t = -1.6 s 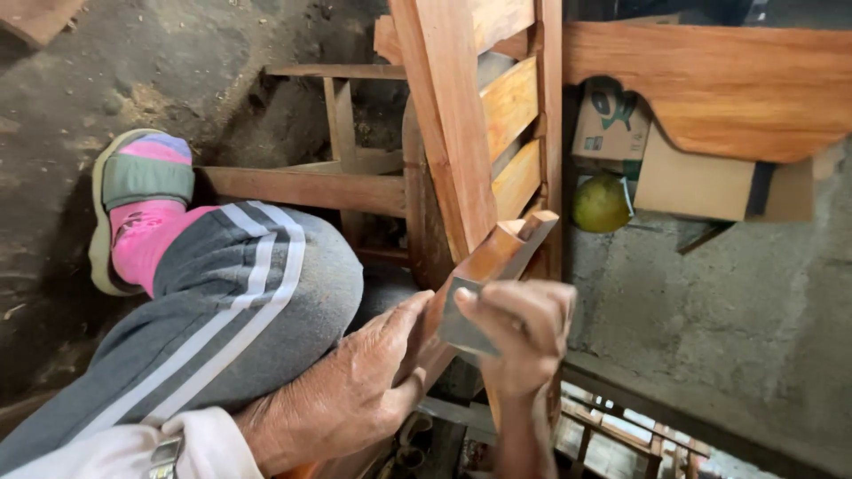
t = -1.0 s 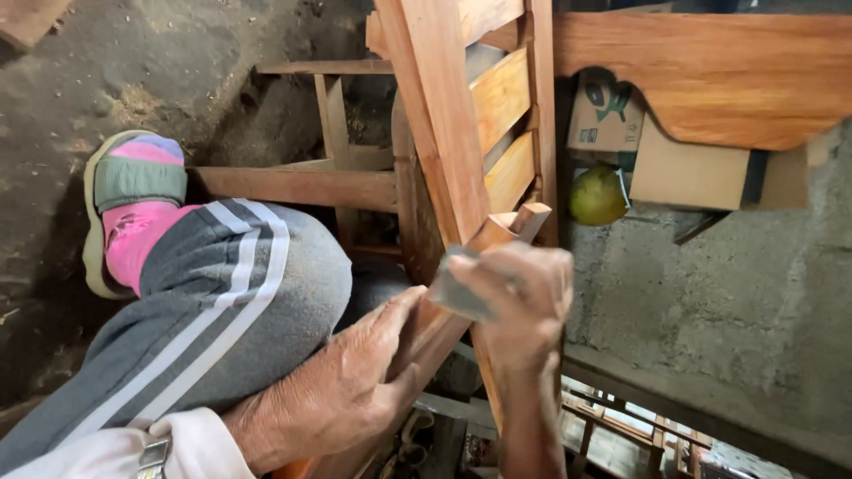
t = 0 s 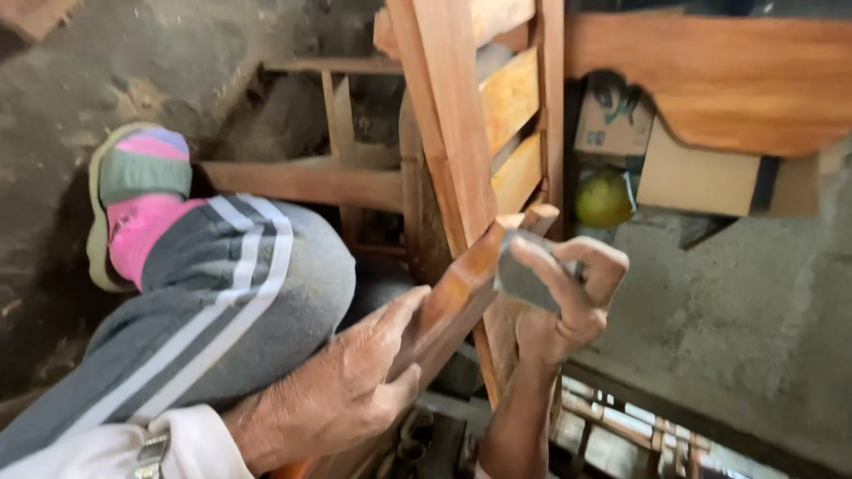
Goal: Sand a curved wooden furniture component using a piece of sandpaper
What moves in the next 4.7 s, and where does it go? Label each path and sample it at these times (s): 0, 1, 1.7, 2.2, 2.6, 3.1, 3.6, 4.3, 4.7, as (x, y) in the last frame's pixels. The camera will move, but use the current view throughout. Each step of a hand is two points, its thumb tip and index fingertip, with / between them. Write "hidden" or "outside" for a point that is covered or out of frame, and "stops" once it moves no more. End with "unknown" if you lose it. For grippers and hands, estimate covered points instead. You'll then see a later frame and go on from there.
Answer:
folded gray sandpaper: (532, 273) (476, 289) (527, 259) (572, 296) (505, 280) (478, 300) (634, 329) (559, 356) (561, 361)
curved reddish wooden furniture piece: (437, 330) (435, 338) (432, 333) (439, 343) (446, 343) (444, 354) (447, 337) (486, 329) (420, 334)
left hand: (421, 369)/(442, 302) (448, 359)/(481, 316) (430, 368)/(446, 305) (421, 375)/(434, 298) (429, 371)/(441, 299) (434, 371)/(446, 293) (422, 377)/(429, 289) (465, 338)/(505, 278) (390, 407)/(428, 400)
right hand: (507, 255)/(518, 253) (466, 271)/(499, 280) (527, 269)/(497, 257) (575, 279)/(586, 269) (477, 278)/(482, 269) (469, 267)/(477, 266) (596, 301)/(619, 291) (580, 404)/(573, 318) (574, 397)/(577, 324)

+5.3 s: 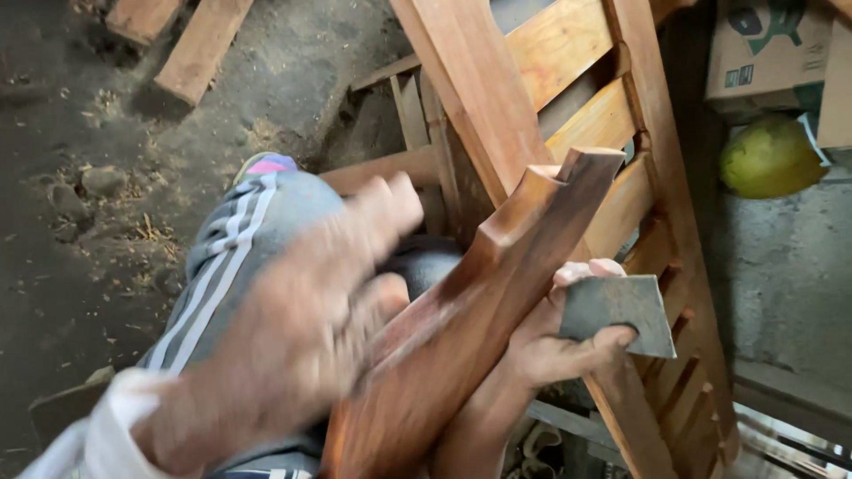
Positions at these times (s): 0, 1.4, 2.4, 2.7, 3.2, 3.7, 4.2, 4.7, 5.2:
folded gray sandpaper: (616, 314) (378, 315) (335, 354) (334, 365) (283, 309) (381, 348) (375, 344) (392, 350) (356, 379)
left hand: (403, 298)/(415, 206) (350, 351)/(342, 347) (294, 368)/(325, 353) (285, 373)/(335, 367) (234, 332)/(313, 298) (379, 394)/(384, 337) (371, 391)/(374, 337) (416, 395)/(422, 339) (381, 422)/(385, 362)
right hand: (631, 336)/(598, 272) (470, 373)/(417, 333) (392, 370)/(375, 400) (374, 392)/(355, 411) (553, 317)/(511, 306) (584, 209)/(624, 172) (583, 210)/(626, 175) (586, 214)/(627, 178) (583, 217)/(623, 180)

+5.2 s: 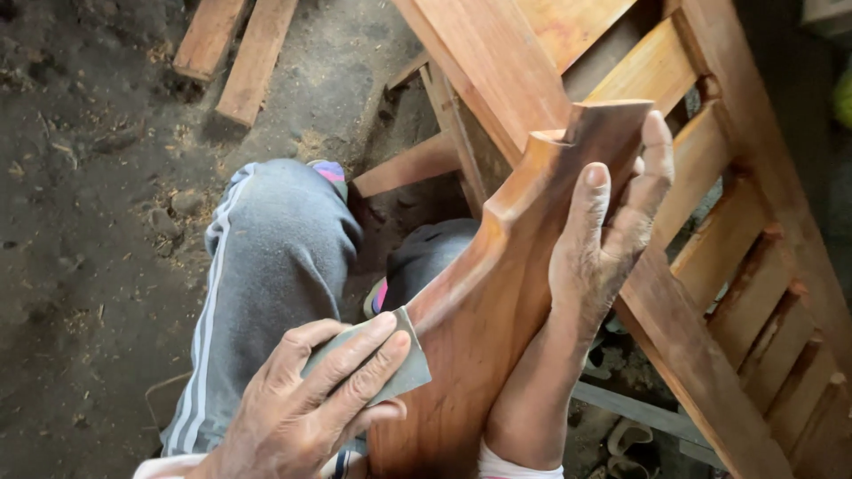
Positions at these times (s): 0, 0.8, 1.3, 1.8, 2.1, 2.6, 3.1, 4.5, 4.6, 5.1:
folded gray sandpaper: (375, 357) (432, 322) (380, 361) (356, 376) (386, 336) (395, 331) (367, 375) (354, 388) (358, 381) (404, 335)
left hand: (405, 399)/(400, 339) (447, 353)/(452, 303) (399, 386)/(398, 343) (367, 410)/(380, 356) (391, 375)/(408, 326) (401, 376)/(414, 323) (385, 406)/(381, 355) (336, 418)/(361, 390) (342, 413)/(366, 387) (378, 376)/(405, 348)
right hand: (604, 170)/(656, 122) (602, 169)/(656, 121) (597, 173)/(655, 123) (595, 174)/(651, 127) (589, 173)/(644, 125) (593, 176)/(645, 128) (594, 174)/(645, 129) (584, 178)/(641, 128) stops

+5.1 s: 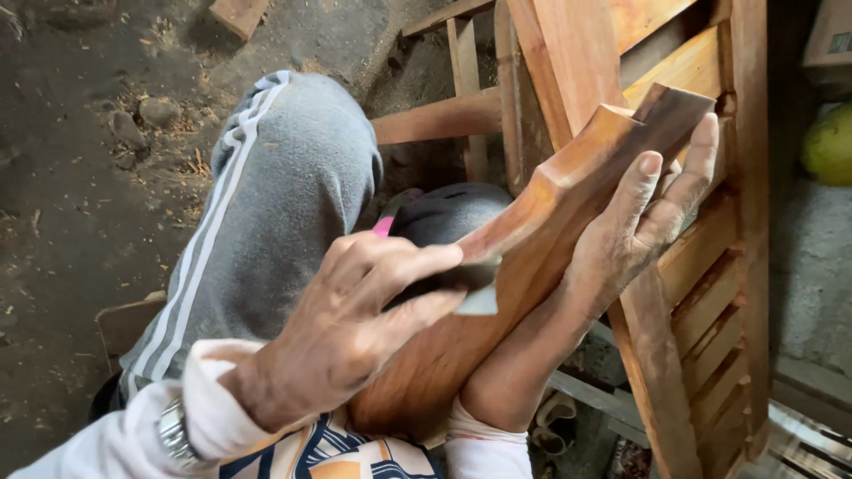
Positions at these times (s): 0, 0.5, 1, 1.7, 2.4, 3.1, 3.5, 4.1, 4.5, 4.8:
folded gray sandpaper: (455, 285) (468, 291) (431, 322) (473, 292) (524, 261) (579, 234) (464, 315) (494, 334) (570, 239) (369, 391)
curved reddish wooden furniture piece: (516, 266) (518, 264) (519, 264) (520, 263) (521, 272) (525, 271) (529, 268) (550, 263) (523, 285) (525, 276)
left hand: (425, 320)/(454, 297) (445, 319)/(465, 298) (407, 359)/(427, 332) (454, 321)/(470, 302) (500, 287)/(512, 271) (551, 253)/(563, 247) (452, 340)/(459, 320) (475, 348)/(483, 329) (551, 244)/(556, 237) (352, 415)/(367, 399)
right hand: (662, 158)/(716, 119) (662, 164)/(715, 127) (662, 164)/(718, 127) (662, 164)/(717, 129) (663, 166)/(721, 131) (666, 165)/(722, 128) (671, 169)/(725, 131) (677, 164)/(737, 125) (673, 176)/(729, 144) (672, 177)/(728, 146)

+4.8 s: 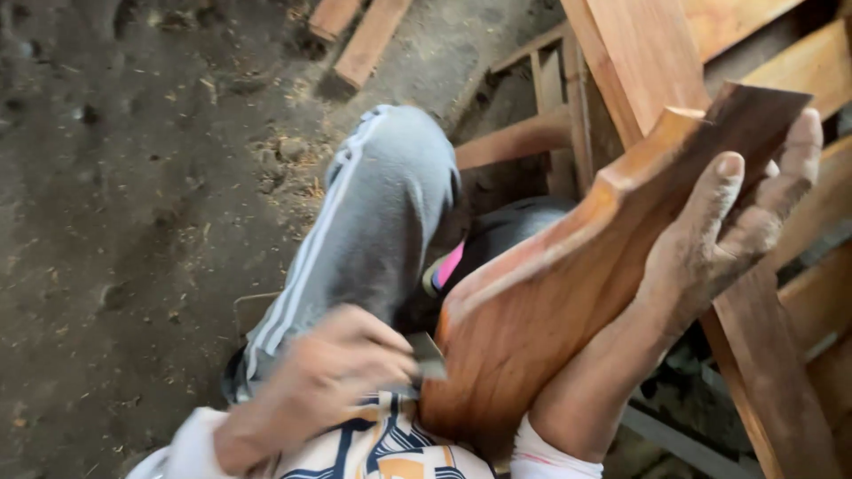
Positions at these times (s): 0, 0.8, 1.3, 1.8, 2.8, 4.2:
folded gray sandpaper: (415, 357) (387, 270) (457, 292) (462, 288) (515, 256) (491, 263)
curved reddish wooden furniture piece: (579, 269) (577, 260) (572, 267) (568, 271) (567, 267) (562, 266)
left hand: (398, 373)/(414, 365) (393, 273)/(418, 256) (441, 319)/(454, 303) (433, 312)/(454, 296) (481, 286)/(514, 268) (453, 295)/(499, 274)
right hand: (741, 159)/(816, 123) (733, 157)/(805, 118) (724, 157)/(794, 115) (728, 155)/(802, 118) (727, 154)/(799, 119) (724, 154)/(793, 117)

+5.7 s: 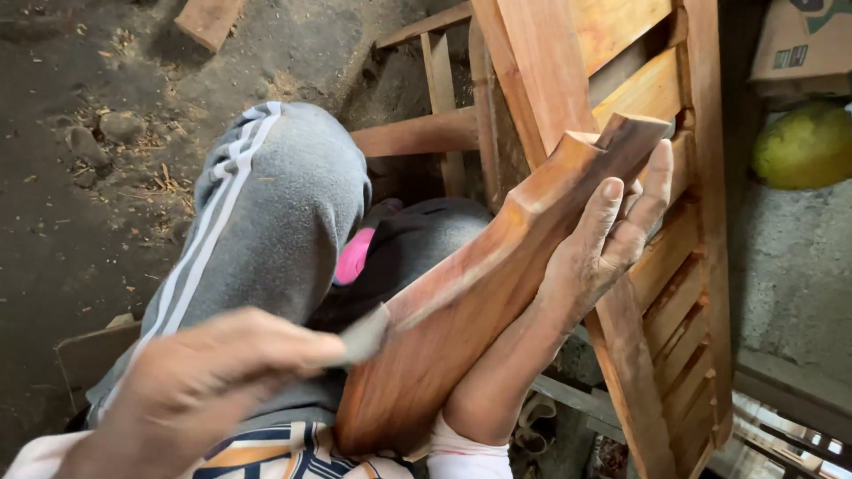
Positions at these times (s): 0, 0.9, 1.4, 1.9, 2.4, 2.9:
folded gray sandpaper: (351, 341) (216, 263) (216, 270) (223, 284) (339, 334) (470, 418)
curved reddish wooden furniture piece: (482, 286) (485, 286) (493, 288) (492, 285) (472, 303) (473, 289)
left hand: (296, 377)/(329, 357) (189, 279)/(197, 252) (189, 286)/(196, 255) (196, 301)/(206, 269) (321, 326)/(331, 304) (417, 431)/(447, 402)
right hand: (622, 186)/(668, 151) (579, 317)/(563, 236) (364, 383)/(337, 375) (324, 415)/(310, 358) (532, 294)/(515, 269) (433, 425)/(501, 298)

